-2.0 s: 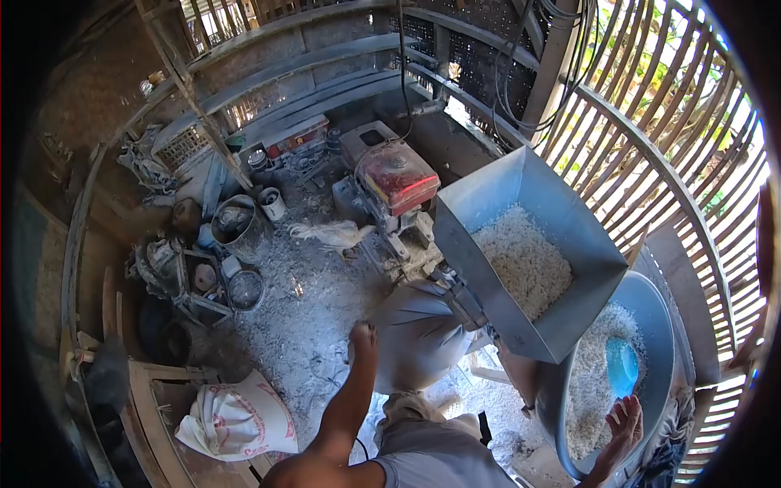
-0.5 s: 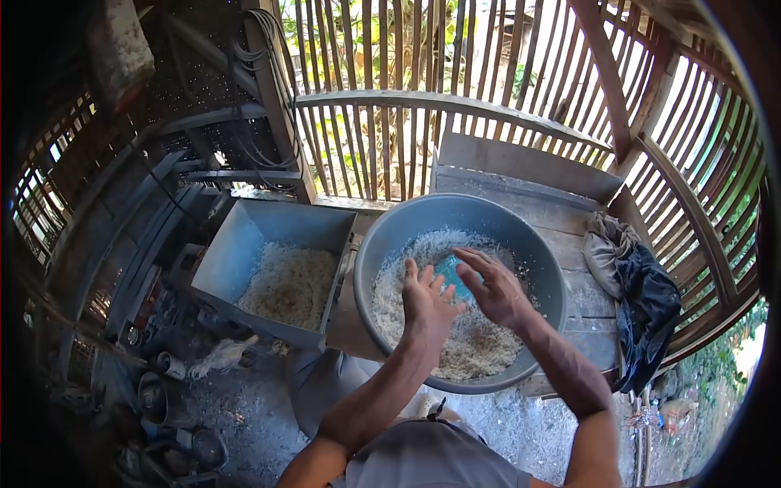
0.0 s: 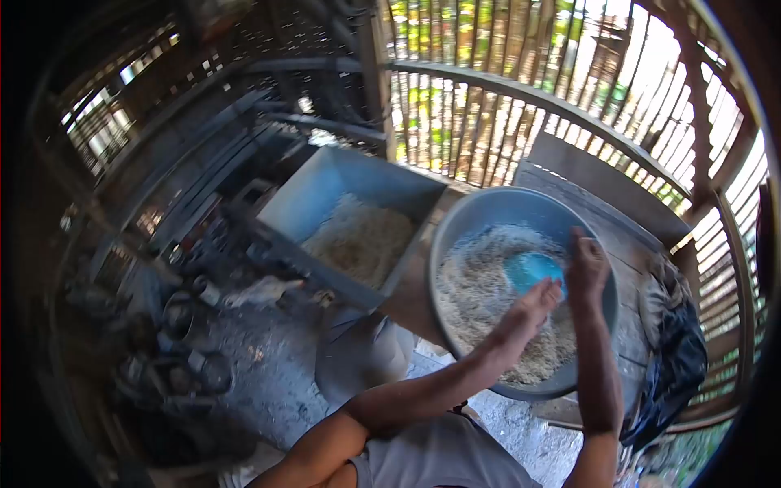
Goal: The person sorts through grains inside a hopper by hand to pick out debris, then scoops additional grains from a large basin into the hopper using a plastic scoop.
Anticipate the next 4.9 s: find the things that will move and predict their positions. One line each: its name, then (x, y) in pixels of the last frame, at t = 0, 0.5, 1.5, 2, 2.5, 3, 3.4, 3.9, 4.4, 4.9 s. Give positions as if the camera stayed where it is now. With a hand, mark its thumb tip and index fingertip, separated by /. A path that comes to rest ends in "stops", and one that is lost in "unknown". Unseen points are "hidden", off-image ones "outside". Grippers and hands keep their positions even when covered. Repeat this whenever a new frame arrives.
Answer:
left hand: (552, 284)/(552, 283) (422, 222)/(426, 222) (313, 204)/(316, 197) (325, 211)/(323, 204) (326, 227)/(327, 220) (334, 214)/(341, 206) (333, 255)/(342, 254) (340, 216)/(336, 211) (317, 240)/(297, 237) (339, 219)/(338, 216)
right hand: (578, 230)/(574, 250) (498, 225)/(497, 197) (355, 240)/(353, 236) (374, 262)/(374, 265) (381, 238)/(379, 235) (381, 219)/(390, 219) (387, 267)/(384, 270) (383, 256)/(390, 252) (410, 266)/(411, 260) (374, 240)/(377, 236)

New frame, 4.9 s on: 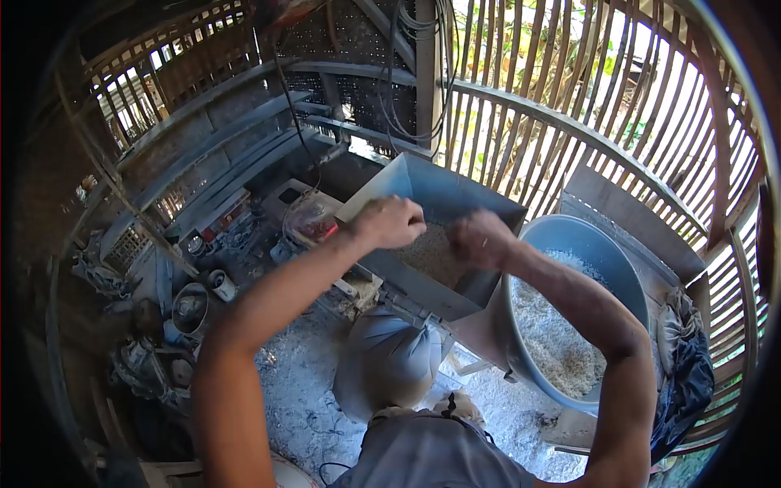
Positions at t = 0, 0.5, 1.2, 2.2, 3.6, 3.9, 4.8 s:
left hand: (425, 229)/(418, 226) (413, 235)/(406, 225) (431, 229)/(424, 219) (429, 227)/(426, 224) (438, 251)/(462, 231) (490, 248)/(491, 207) (500, 231)/(499, 209)
right hand: (456, 254)/(457, 250) (474, 217)/(482, 221) (460, 255)/(472, 255) (466, 241)/(462, 236) (451, 250)/(442, 207) (460, 245)/(455, 226) (457, 252)/(454, 235)

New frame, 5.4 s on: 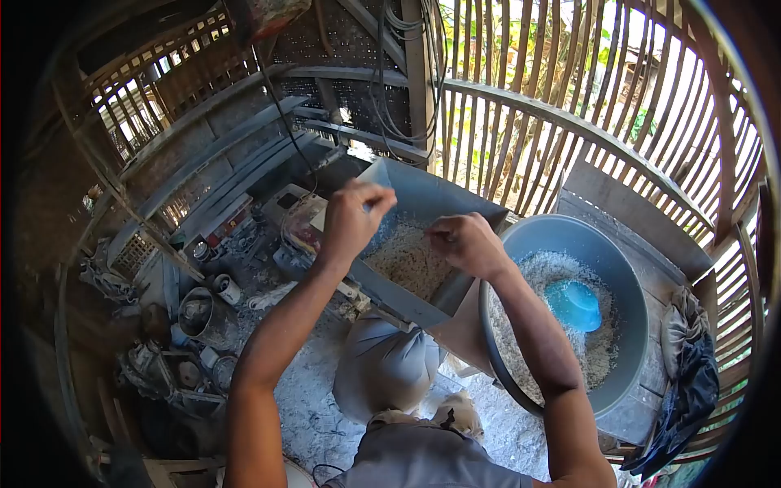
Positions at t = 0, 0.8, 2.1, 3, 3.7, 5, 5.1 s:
left hand: (391, 210)/(391, 208) (396, 227)/(396, 211) (409, 237)/(399, 225) (407, 234)/(404, 226) (405, 227)/(401, 212) (410, 226)/(403, 211) (405, 235)/(398, 224)
right hand: (430, 240)/(435, 236) (433, 243)/(446, 244) (432, 248)/(439, 244) (437, 262)/(432, 253) (446, 241)/(439, 236) (423, 233)/(429, 232) (423, 240)/(428, 236)

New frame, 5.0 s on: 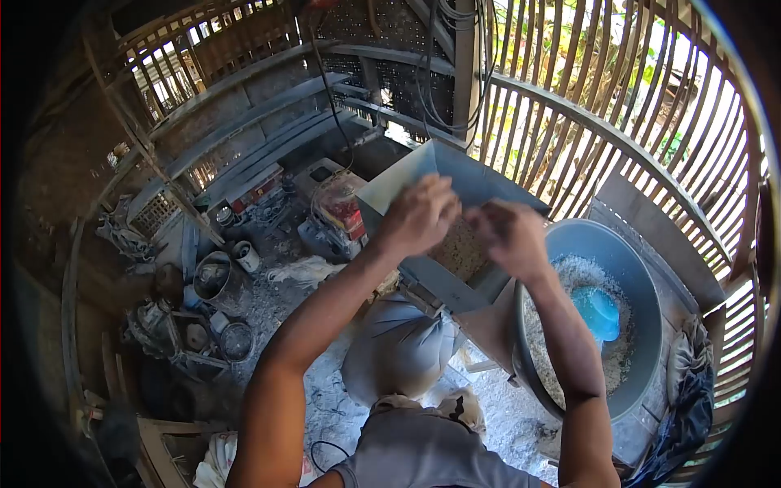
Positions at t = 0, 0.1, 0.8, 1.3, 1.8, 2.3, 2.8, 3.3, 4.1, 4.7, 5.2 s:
blue plastic scoop: (596, 314) (596, 314) (596, 314) (596, 314) (596, 314) (596, 314) (596, 314) (596, 314) (624, 308) (627, 347) (574, 318)
left hand: (458, 210)/(451, 194) (451, 219)/(444, 207) (459, 202)/(455, 188) (453, 228)/(448, 219) (458, 208)/(455, 191) (456, 195)/(456, 174) (454, 224)/(448, 207) (587, 341)/(603, 321) (635, 353)/(637, 333) (650, 372)/(646, 367) (576, 340)/(574, 338)
right hand: (474, 218)/(478, 218) (472, 224)/(477, 222) (482, 215)/(486, 213) (480, 224)/(486, 226) (482, 214)/(491, 222) (485, 213)/(485, 217) (477, 227)/(481, 223) (617, 344)/(616, 306) (652, 306)/(650, 299) (656, 344)/(653, 339) (590, 320)/(588, 315)

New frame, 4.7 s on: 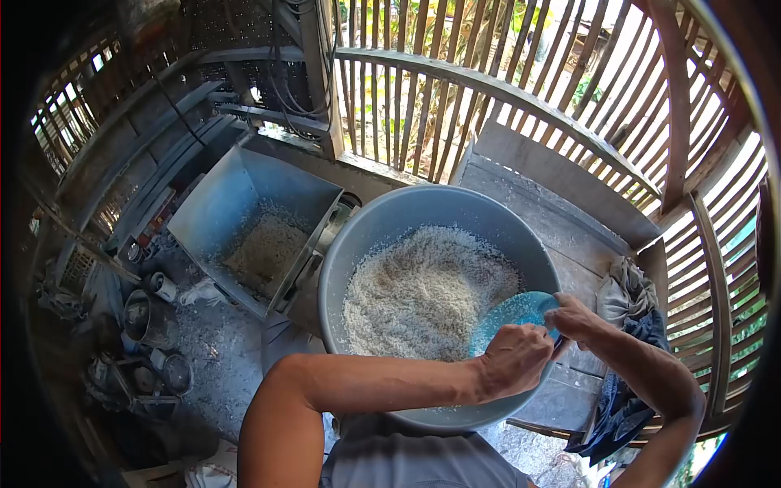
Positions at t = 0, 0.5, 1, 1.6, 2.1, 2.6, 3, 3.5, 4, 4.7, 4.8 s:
blue plastic scoop: (514, 321) (446, 293) (454, 289) (443, 234) (267, 169) (241, 180) (326, 142) (525, 259) (431, 272) (458, 281) (460, 281)
left hand: (541, 357)/(534, 351) (435, 325)/(433, 322) (463, 344)/(458, 344) (458, 318)/(448, 313) (305, 215)/(296, 213) (287, 213)/(282, 218) (360, 206)/(353, 199) (543, 306)/(537, 303) (433, 313)/(432, 305) (477, 343)/(471, 338) (481, 345)/(473, 340)
right hand: (549, 318)/(548, 309) (460, 296)/(462, 288) (483, 306)/(486, 286) (482, 258)/(478, 228) (288, 147)/(284, 123) (242, 175)/(235, 150) (357, 126)/(356, 106) (548, 257)/(545, 239) (440, 274)/(436, 261) (485, 291)/(486, 275) (489, 292)/(488, 275)

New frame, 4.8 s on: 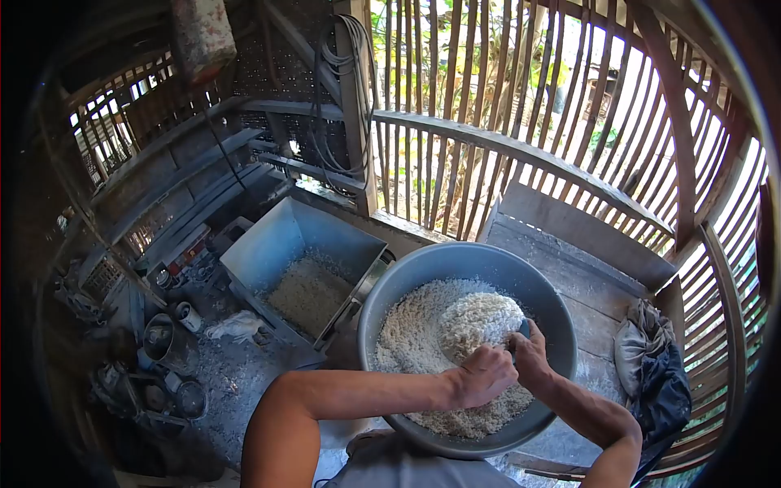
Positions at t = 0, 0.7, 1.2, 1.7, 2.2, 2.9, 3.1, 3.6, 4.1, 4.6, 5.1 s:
blue plastic scoop: (484, 327) (330, 191) (296, 226) (340, 211) (525, 336) (455, 345) (465, 344) (462, 290) (320, 215) (296, 228) (437, 231)
left hand: (502, 380)/(495, 376) (358, 254)/(361, 245) (346, 264)/(340, 262) (373, 258)/(368, 259) (545, 366)/(543, 365) (456, 384)/(457, 378) (473, 392)/(472, 388) (488, 355)/(485, 349) (355, 260)/(350, 258) (344, 264)/(339, 266) (475, 276)/(474, 267)
right hand: (510, 335)/(509, 321) (366, 179)/(370, 158) (315, 224)/(304, 196) (360, 199)/(356, 176) (544, 331)/(540, 319) (468, 347)/(462, 339) (491, 349)/(483, 337) (505, 294)/(494, 281) (348, 204)/(346, 184) (315, 221)/(302, 193) (472, 216)/(458, 198)

